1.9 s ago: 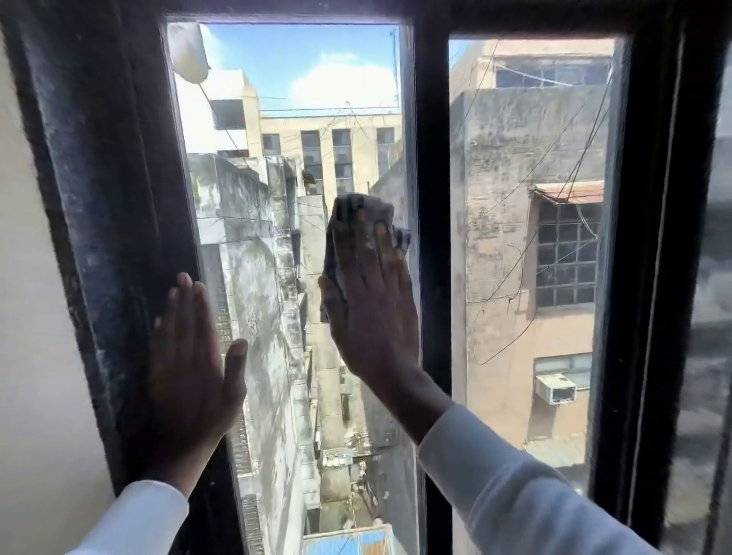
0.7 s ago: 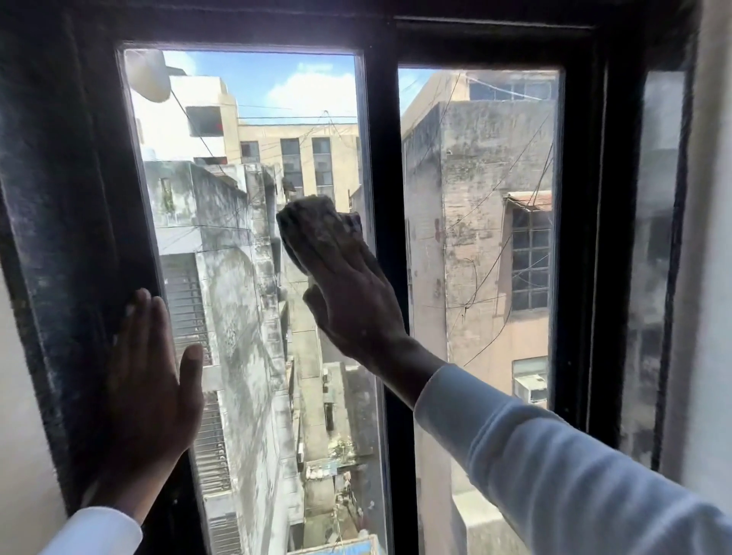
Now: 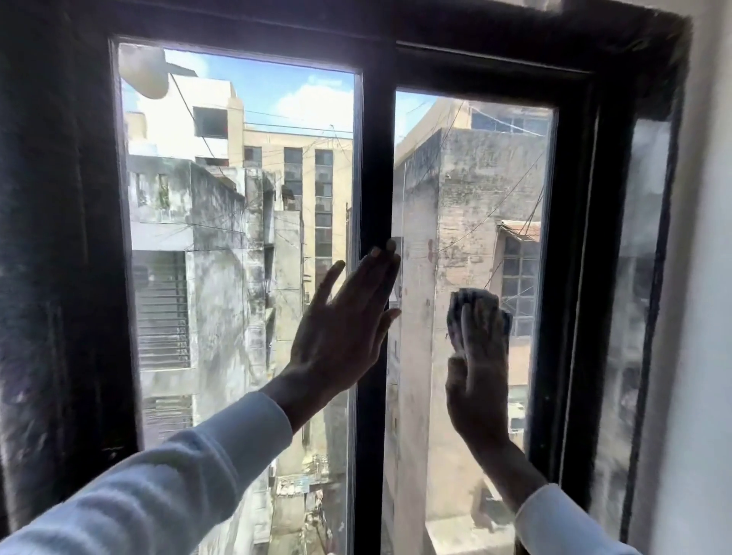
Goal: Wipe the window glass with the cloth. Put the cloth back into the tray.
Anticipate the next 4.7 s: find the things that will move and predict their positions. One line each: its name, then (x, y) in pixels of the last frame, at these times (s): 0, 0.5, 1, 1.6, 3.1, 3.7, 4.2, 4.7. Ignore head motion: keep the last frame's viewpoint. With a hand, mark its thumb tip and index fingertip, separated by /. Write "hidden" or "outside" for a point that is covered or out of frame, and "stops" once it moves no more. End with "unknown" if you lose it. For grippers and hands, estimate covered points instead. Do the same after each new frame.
blue and white checkered cloth: (478, 317) (489, 312) (436, 343) (458, 333) (474, 389) outside hidden hidden
left hand: (389, 303)/(388, 251) (390, 302)/(393, 251) (393, 302)/(386, 249) (393, 303)/(390, 250) (419, 340)/(415, 285) outside unknown
right hand: (467, 356)/(473, 297) (466, 329)/(484, 289) (420, 370)/(412, 326) (465, 370)/(445, 317) (494, 386)/(457, 358) outside unknown

